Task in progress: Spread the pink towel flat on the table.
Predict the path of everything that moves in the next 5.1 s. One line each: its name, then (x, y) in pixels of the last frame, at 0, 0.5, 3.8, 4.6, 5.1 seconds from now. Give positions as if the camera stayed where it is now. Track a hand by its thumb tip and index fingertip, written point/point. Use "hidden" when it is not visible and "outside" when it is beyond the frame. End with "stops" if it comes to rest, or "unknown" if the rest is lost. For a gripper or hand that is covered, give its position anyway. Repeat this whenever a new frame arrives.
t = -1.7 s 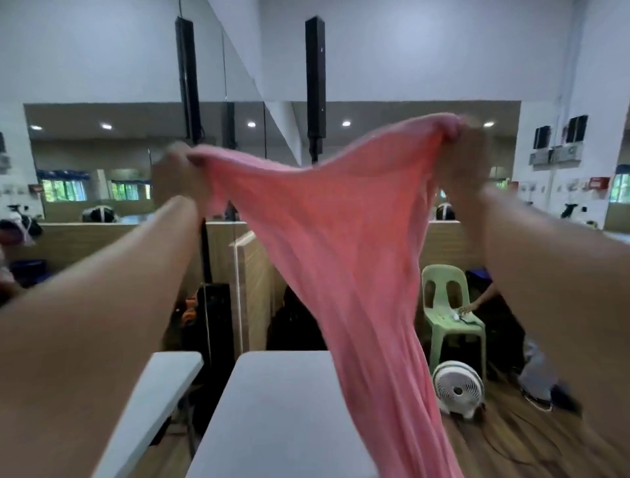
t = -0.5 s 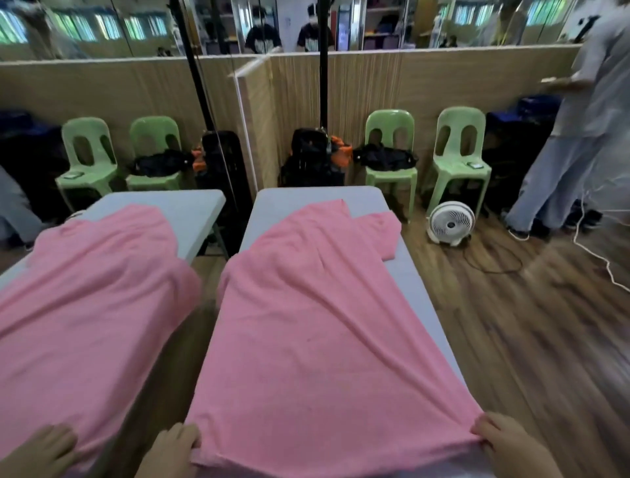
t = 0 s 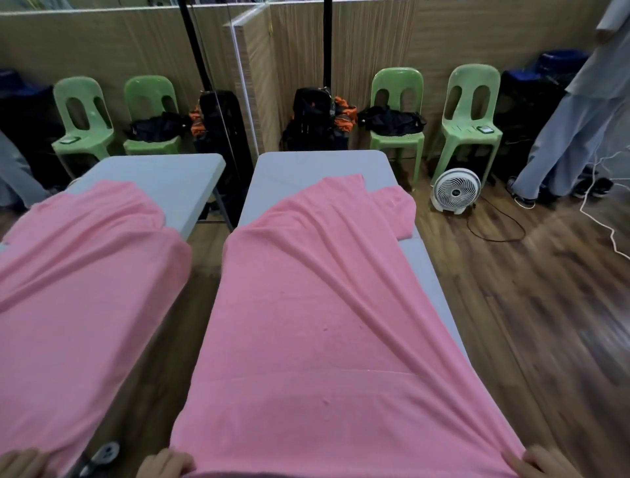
pink towel: (322, 305) (324, 319) (340, 253) (356, 254) (362, 246)

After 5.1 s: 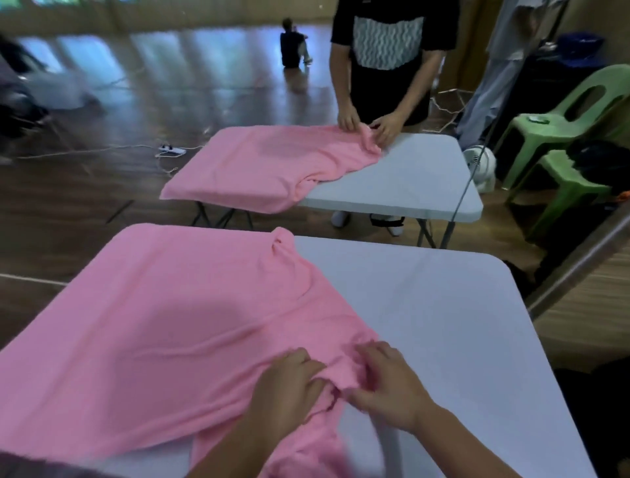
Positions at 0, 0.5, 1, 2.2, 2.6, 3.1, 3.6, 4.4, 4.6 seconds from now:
pink towel: (197, 340) (193, 330) (208, 315) (267, 293) (256, 294) (311, 340) (325, 294) (356, 272) (350, 274)
left hand: (325, 381)/(324, 374) (299, 340)/(297, 350) (274, 345)/(279, 344) (205, 290)/(211, 286) (223, 337)/(221, 360) (311, 355)/(297, 360) (341, 253)/(351, 246) (356, 229)/(352, 216) (362, 308)/(360, 289)
right hand: (345, 392)/(351, 348) (323, 352)/(322, 329) (426, 315)/(415, 299) (592, 256)/(602, 215) outside (582, 422)/(561, 369) (478, 297)/(475, 295) (488, 241)/(500, 225) (448, 307)/(457, 283)

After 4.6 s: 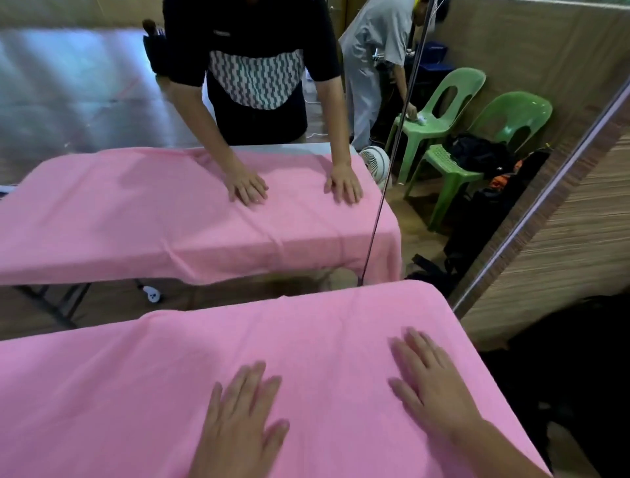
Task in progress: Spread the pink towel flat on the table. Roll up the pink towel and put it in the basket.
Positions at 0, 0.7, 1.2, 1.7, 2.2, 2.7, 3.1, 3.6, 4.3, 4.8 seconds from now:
pink towel: (256, 370) outside outside outside outside outside outside outside outside outside
left hand: (282, 423)/(275, 384) outside outside outside outside outside outside outside outside outside
right hand: (392, 377)/(395, 337) outside outside outside outside outside outside outside unknown

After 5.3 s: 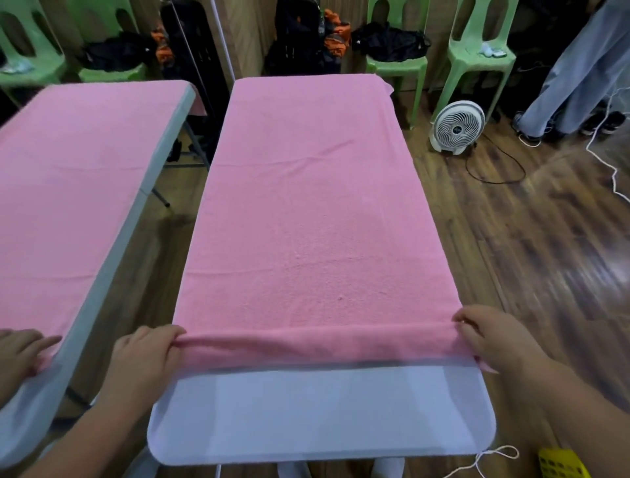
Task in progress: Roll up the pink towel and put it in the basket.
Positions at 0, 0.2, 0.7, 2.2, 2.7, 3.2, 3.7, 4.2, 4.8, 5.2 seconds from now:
pink towel: (315, 222) (317, 222) (315, 213) (313, 199) (311, 199) (313, 204) (311, 209) (312, 214) (315, 219) (318, 227)
left hand: (173, 349)/(179, 341) (198, 370)/(206, 342) (179, 325)/(186, 325) (197, 303)/(201, 288) (200, 306)/(207, 302) (189, 313)/(200, 316) (197, 315)/(203, 303) (207, 310)/(212, 290) (214, 286)/(219, 278) (216, 307)/(219, 305)
right hand: (462, 328)/(455, 323) (441, 355)/(433, 336) (456, 303)/(451, 303) (445, 289)/(435, 271) (450, 305)/(433, 284) (464, 305)/(452, 304) (445, 314)/(430, 287) (427, 295)/(418, 277) (419, 278)/(413, 272) (420, 295)/(411, 287)

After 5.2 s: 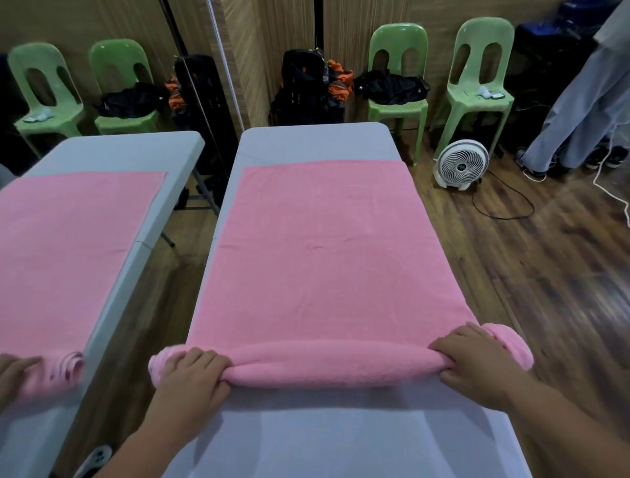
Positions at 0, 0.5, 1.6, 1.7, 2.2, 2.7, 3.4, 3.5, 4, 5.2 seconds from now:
pink towel: (330, 291) (331, 293) (335, 306) (337, 304) (339, 326) (341, 325) (345, 333) (345, 347) (349, 337) (341, 307)
left hand: (217, 389)/(221, 384) (237, 386)/(238, 355) (242, 357)/(247, 341) (248, 352)/(247, 336) (238, 366)/(247, 344) (245, 379)/(253, 354) (239, 363)/(250, 346) (237, 355)/(247, 347) (254, 372)/(258, 340) (247, 312)/(238, 295)
right hand: (448, 372)/(436, 359) (436, 373)/(424, 341) (438, 336)/(433, 332) (433, 341)/(429, 329) (441, 355)/(431, 332) (441, 369)/(437, 347) (450, 378)/(448, 354) (452, 360)/(442, 345) (431, 383)/(421, 351) (466, 329)/(465, 307)

